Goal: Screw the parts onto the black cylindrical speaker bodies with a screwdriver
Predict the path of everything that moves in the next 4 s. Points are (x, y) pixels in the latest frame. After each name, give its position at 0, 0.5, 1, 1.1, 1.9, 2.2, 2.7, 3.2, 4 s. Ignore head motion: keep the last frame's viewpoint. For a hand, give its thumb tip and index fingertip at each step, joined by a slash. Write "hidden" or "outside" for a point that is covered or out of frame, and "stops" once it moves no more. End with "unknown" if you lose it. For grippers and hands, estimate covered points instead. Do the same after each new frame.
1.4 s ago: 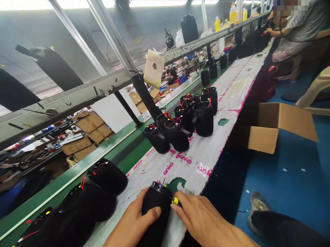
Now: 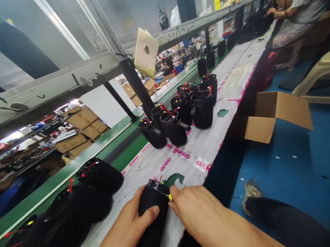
yellow and black hand tool: (170, 197) (181, 191) (179, 199) (177, 200) (172, 197) (172, 196) (182, 205) (226, 206) (195, 199)
black cylindrical speaker body: (154, 209) (153, 208) (157, 201) (155, 202) (155, 200) (157, 200) (162, 203) (161, 208) (171, 207)
left hand: (156, 204)/(148, 185) (156, 207)/(150, 186) (159, 207)/(148, 178) (158, 207)/(148, 179) (157, 203)/(148, 178) (158, 203)/(149, 177) (168, 216)/(159, 188) (166, 205)/(155, 190) (172, 242)/(158, 198)
right hand: (175, 201)/(175, 202) (178, 194)/(178, 199) (178, 204)/(178, 206) (176, 204)/(177, 206) (170, 202)/(172, 204) (172, 200)/(172, 193) (182, 210)/(178, 210) (210, 209)/(204, 199) (184, 207)/(183, 189)

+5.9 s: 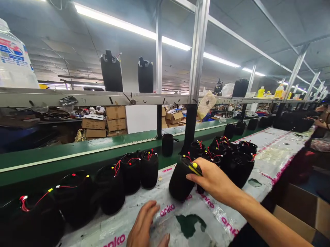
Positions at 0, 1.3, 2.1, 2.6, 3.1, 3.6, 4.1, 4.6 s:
yellow and black hand tool: (194, 167) (186, 225) (181, 228) (178, 226) (179, 228) (178, 228) (180, 225) (178, 229)
black cylindrical speaker body: (181, 180) (163, 223) (160, 221) stops
right hand: (189, 174)/(192, 173) (188, 228)/(183, 225) (184, 228)/(180, 223) (179, 226)/(178, 227) (180, 227)/(179, 229) (182, 229)/(179, 227) (180, 228)/(178, 228) (180, 231)/(180, 233)

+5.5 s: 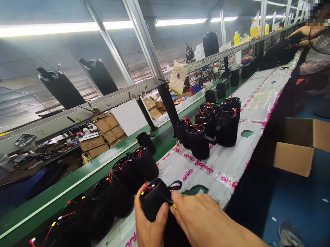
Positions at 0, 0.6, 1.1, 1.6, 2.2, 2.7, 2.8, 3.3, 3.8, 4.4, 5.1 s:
yellow and black hand tool: (174, 204) (176, 150) (138, 139) (153, 133) (169, 137) (181, 209) (185, 212) (190, 207) (196, 207) (204, 200) (198, 203)
black cylindrical speaker body: (159, 209) (146, 203) (146, 202) (147, 201) (156, 212) (164, 214) (159, 210) (166, 210) (158, 214) (183, 202) (183, 201)
black cylindrical speaker body: (146, 143) (146, 143) (141, 145) (162, 144) (177, 148) (177, 144) stops
left hand: (162, 199)/(146, 185) (153, 198)/(130, 183) unknown
right hand: (179, 211)/(175, 212) (168, 154)/(169, 155) (138, 145)/(138, 141) (153, 139)/(155, 135) (168, 142)/(169, 139) (176, 222)/(176, 210) (176, 228)/(173, 198) (177, 217)/(175, 195) (194, 213)/(190, 208) (206, 204)/(199, 196) (198, 207)/(197, 208)

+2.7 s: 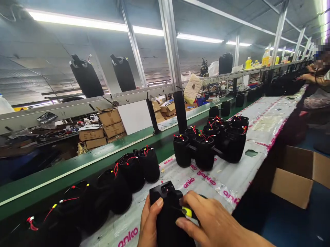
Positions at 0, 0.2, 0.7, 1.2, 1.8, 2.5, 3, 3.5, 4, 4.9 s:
yellow and black hand tool: (187, 212) (188, 217) (194, 213) (204, 212) (209, 208) (201, 211) (201, 212) (199, 212) (198, 206) (201, 201)
black cylindrical speaker body: (169, 214) (164, 209) (170, 211) (163, 213) (186, 206) (186, 205) (186, 207) (186, 206) (186, 204) (184, 203)
right hand: (182, 224)/(181, 212) (179, 231)/(177, 201) (182, 220)/(179, 198) (202, 217)/(196, 212) (211, 212)/(203, 203) (202, 215)/(199, 215) (204, 218)/(202, 215) (209, 224)/(199, 211) (201, 211)/(200, 210) (201, 205)/(207, 207)

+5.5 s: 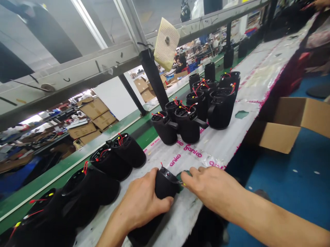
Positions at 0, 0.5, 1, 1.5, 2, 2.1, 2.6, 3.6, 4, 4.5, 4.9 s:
yellow and black hand tool: (184, 183) (181, 181) (187, 176) (180, 189) (179, 189) (178, 186) (179, 189) (178, 186) (177, 187) (188, 196) (190, 195)
black cylindrical speaker body: (163, 191) (164, 186) (165, 189) (167, 189) (168, 189) (167, 187) (168, 190) (165, 191) (166, 193) (170, 196) (170, 195)
left hand: (169, 198)/(164, 174) (168, 193)/(163, 171) (168, 196)/(162, 173) (170, 197)/(163, 176) (170, 196)/(161, 177) (170, 196)/(161, 178) (169, 196)/(160, 175) (172, 207)/(161, 168) (170, 207)/(160, 170) (173, 205)/(159, 172) (174, 205)/(161, 174)
right hand: (199, 183)/(191, 185) (185, 181)/(188, 181) (186, 179)/(188, 182) (181, 193)/(180, 196) (183, 194)/(181, 194) (183, 194)/(181, 195) (183, 193)/(182, 197) (181, 192)/(181, 192) (181, 191)/(179, 188) (188, 200)/(185, 201) (190, 198)/(188, 200)

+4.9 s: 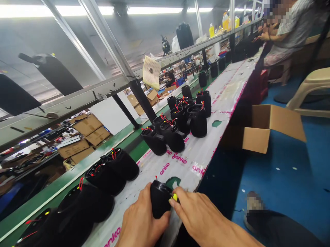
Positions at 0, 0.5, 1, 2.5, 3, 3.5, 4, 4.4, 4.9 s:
yellow and black hand tool: (175, 197) (176, 199) (176, 199) (182, 179) (177, 200) (177, 198) (184, 190) (179, 199) (179, 200)
black cylindrical speaker body: (160, 201) (164, 203) (164, 201) (162, 201) (164, 203) (166, 201) (165, 199) (168, 203) (171, 205)
right hand: (175, 199)/(174, 202) (175, 202)/(176, 206) (177, 201)/(177, 202) (178, 181)/(181, 191) (176, 201)/(178, 203) (180, 200)/(178, 200) (179, 191)/(178, 197) (178, 201)/(179, 201) (180, 202)/(181, 205)

